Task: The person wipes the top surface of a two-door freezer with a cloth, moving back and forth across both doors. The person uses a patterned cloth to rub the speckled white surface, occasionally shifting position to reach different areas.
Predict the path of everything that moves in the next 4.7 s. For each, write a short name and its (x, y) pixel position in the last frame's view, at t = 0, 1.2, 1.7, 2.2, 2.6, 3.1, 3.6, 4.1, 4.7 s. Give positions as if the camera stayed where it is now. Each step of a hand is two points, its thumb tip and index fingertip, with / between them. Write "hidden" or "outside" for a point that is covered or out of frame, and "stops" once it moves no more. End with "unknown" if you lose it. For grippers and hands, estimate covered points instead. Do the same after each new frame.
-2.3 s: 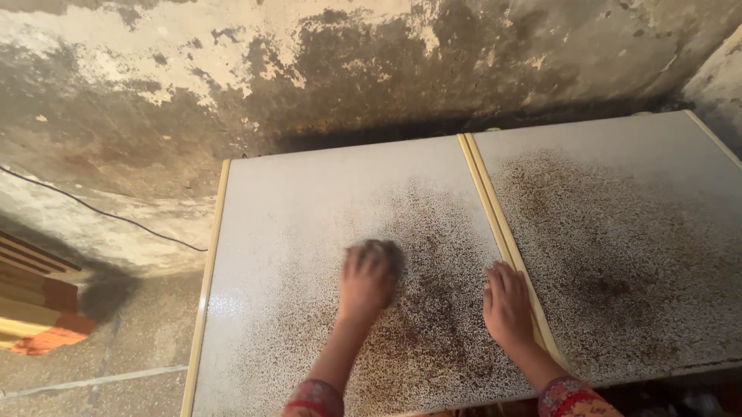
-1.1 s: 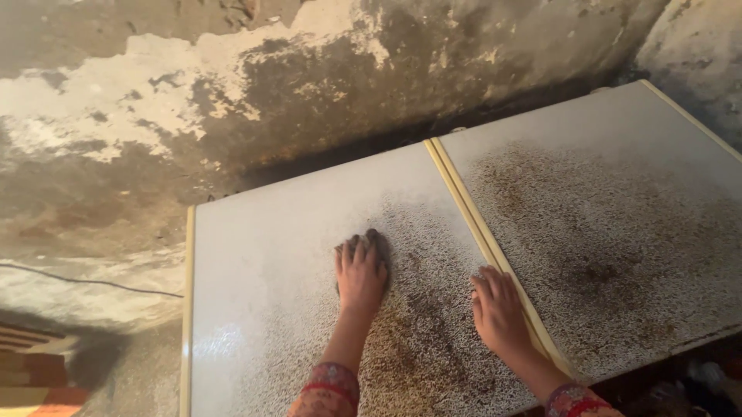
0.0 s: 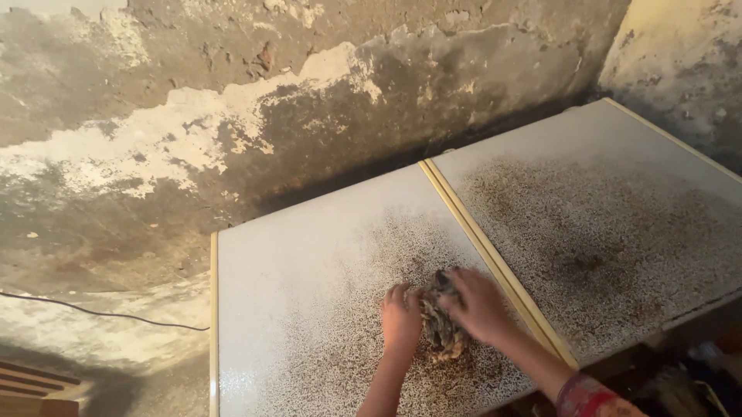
dark gray patterned cloth: (439, 315) (526, 235) (534, 222) (491, 179) (505, 202) (485, 175) (507, 204) (490, 179) (495, 176)
left hand: (413, 292)/(406, 287) (494, 239)/(468, 226) (492, 216)/(462, 217) stops
right hand: (444, 298)/(450, 276) (517, 256)/(499, 240) (526, 260)/(512, 235) (483, 199)/(476, 187) (499, 225)/(493, 212) (477, 190)/(471, 183) (502, 222)/(495, 211) (479, 200)/(477, 185) (488, 192)/(483, 184)

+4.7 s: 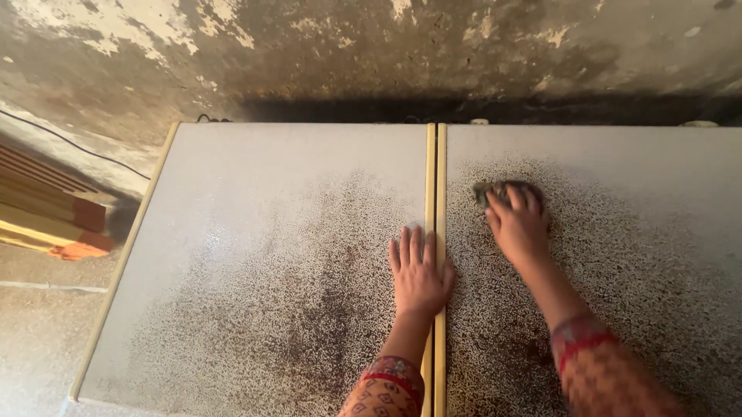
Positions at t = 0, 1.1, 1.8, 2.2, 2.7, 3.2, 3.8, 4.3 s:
dark gray patterned cloth: (509, 196) (508, 196) (522, 192) (504, 221) (492, 195) (480, 255) (471, 198) (625, 248)
left hand: (449, 257)/(428, 230) (446, 260)/(443, 233) (447, 261)/(442, 234) (447, 260)/(440, 233) (445, 260)/(436, 230) (451, 258)/(437, 231) (455, 264)/(442, 233) (451, 263)/(442, 234)
right hand: (486, 213)/(489, 197) (487, 214)/(489, 197) (500, 207)/(502, 191) (479, 244)/(480, 223) (471, 212)/(471, 195) (458, 279)/(451, 257) (457, 217)/(456, 199) (595, 258)/(606, 236)

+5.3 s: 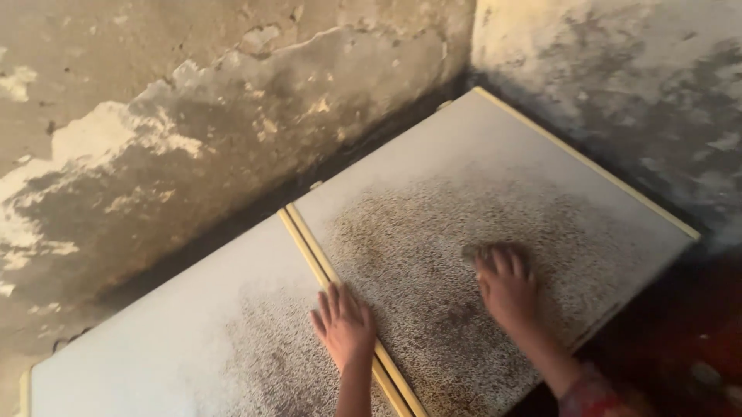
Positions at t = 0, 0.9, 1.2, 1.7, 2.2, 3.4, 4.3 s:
dark gray patterned cloth: (496, 257) (514, 210) (513, 222) (514, 237) (505, 199) (503, 241) (521, 211)
left hand: (360, 296)/(339, 279) (436, 278)/(409, 254) (433, 279)/(407, 256) (436, 281)/(410, 257) (433, 284)/(407, 263) (435, 280)/(408, 256) (432, 285)/(405, 263)
right hand: (480, 280)/(478, 259) (494, 229)/(495, 209) (495, 239)/(493, 221) (493, 255)/(492, 234) (487, 213)/(488, 197) (506, 223)/(501, 224) (496, 218)/(496, 200)

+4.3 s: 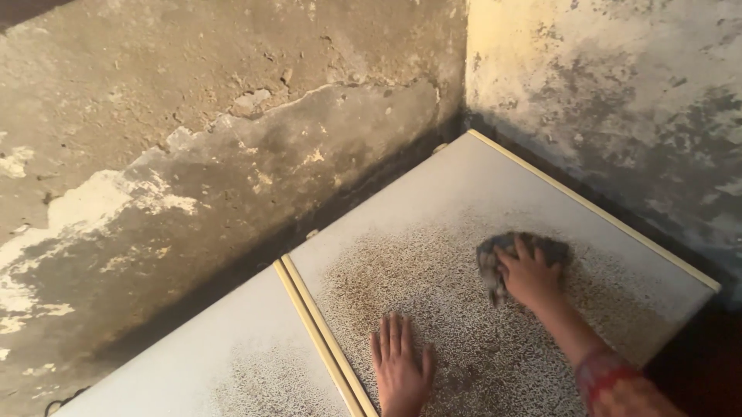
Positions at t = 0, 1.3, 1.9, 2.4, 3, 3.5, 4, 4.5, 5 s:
dark gray patterned cloth: (519, 257) (508, 258) (502, 245) (510, 286) (508, 265) (511, 268) (505, 268) (499, 280) (495, 338)
right hand: (494, 265)/(494, 245) (486, 285)/(489, 267) (482, 259)/(487, 243) (492, 315)/(497, 291) (491, 291)/(495, 273) (497, 282)/(499, 270) (494, 297)/(494, 279) (486, 297)/(484, 273) (489, 368)/(480, 339)

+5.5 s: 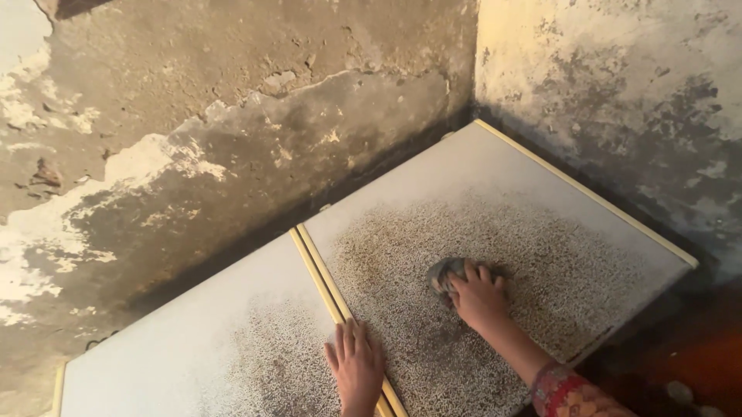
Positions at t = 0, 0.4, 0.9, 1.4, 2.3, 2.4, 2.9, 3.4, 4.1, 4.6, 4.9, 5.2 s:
dark gray patterned cloth: (459, 278) (460, 330) (427, 295) (425, 337) (399, 324) (386, 309) (421, 351) (383, 303) (424, 364) (374, 300) (379, 310) (428, 385)
left hand: (375, 337)/(358, 320) (373, 337)/(357, 319) (373, 343)/(356, 323) (374, 341)/(358, 322) (368, 340)/(358, 318) (366, 340)/(353, 316) (366, 351)/(352, 328) (364, 352)/(347, 331) (356, 357)/(346, 337) (340, 375)/(329, 354) (338, 377)/(327, 356) (337, 380)/(322, 356)
right hand: (451, 297)/(449, 278) (456, 355)/(446, 331) (422, 318)/(416, 300) (425, 355)/(410, 330) (407, 340)/(388, 323) (387, 325)/(376, 309) (425, 380)/(406, 357) (388, 324)/(362, 309) (432, 397)/(403, 386) (379, 323)/(361, 309) (385, 337)/(363, 323) outside/(407, 398)

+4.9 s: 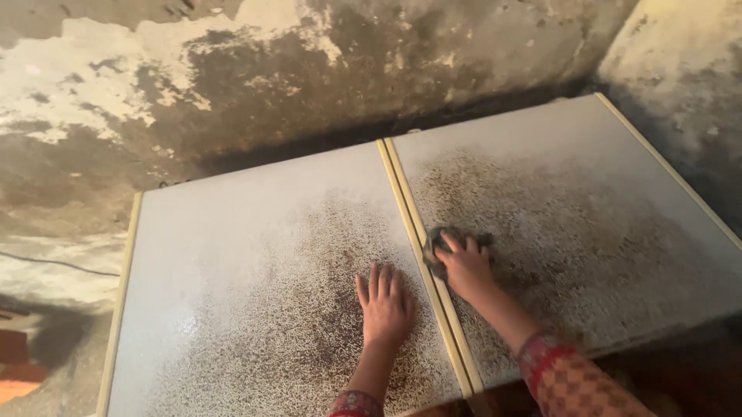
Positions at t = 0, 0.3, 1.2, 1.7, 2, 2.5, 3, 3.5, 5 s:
dark gray patterned cloth: (452, 248) (483, 327) (480, 333) (472, 315) (488, 347) (601, 311) (569, 310) (559, 317) (615, 254)
left hand: (406, 289)/(396, 269) (406, 291)/(393, 267) (403, 294)/(392, 270) (402, 294)/(393, 271) (400, 296)/(391, 273) (409, 297)/(400, 276) (499, 315)/(476, 285) (499, 319)/(477, 289) (489, 229)/(471, 209)
right hand: (451, 273)/(432, 255) (485, 356)/(458, 331) (479, 366)/(459, 341) (464, 338)/(451, 310) (488, 372)/(473, 349) (584, 330)/(577, 307) (566, 332)/(551, 312) (545, 342)/(533, 321) (606, 268)/(600, 250)

